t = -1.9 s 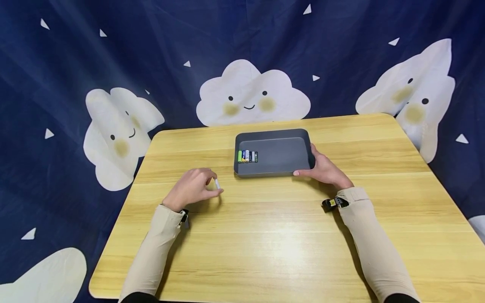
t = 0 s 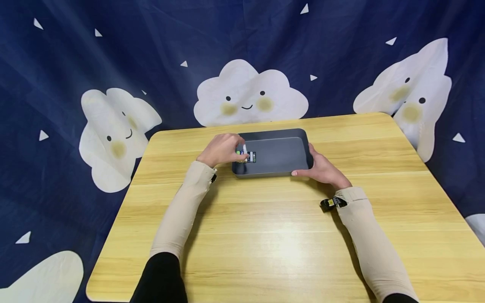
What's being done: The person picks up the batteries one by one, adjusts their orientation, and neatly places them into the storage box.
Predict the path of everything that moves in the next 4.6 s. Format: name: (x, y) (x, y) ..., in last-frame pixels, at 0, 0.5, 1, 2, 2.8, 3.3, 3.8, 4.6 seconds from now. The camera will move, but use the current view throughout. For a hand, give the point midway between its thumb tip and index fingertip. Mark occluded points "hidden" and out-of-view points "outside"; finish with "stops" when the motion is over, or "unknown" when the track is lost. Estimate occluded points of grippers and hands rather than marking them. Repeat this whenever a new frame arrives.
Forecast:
small white battery: (245, 150) (251, 150) (254, 153) (257, 156) stops
left hand: (245, 151) (251, 152) (254, 155) (257, 158) (258, 157) (251, 150) (230, 148) (200, 170)

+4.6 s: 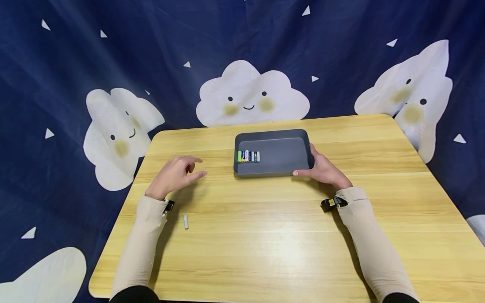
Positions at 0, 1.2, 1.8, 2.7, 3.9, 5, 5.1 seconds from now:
small white battery: (186, 221) (186, 221) (185, 219) (188, 208) (214, 172) (246, 150) (248, 150)
left hand: (202, 169) (190, 217) (187, 224) (189, 214) (214, 175) (246, 154) (248, 153)

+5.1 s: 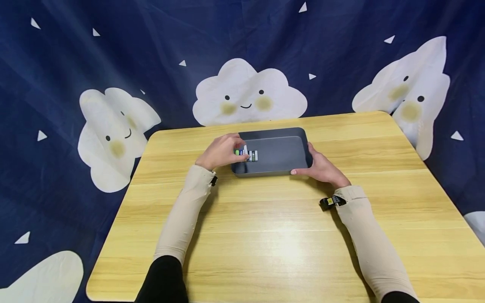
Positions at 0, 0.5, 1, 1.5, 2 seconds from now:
small white battery: (246, 150) (255, 150) (259, 152) stops
left hand: (246, 152) (255, 153) (260, 154) stops

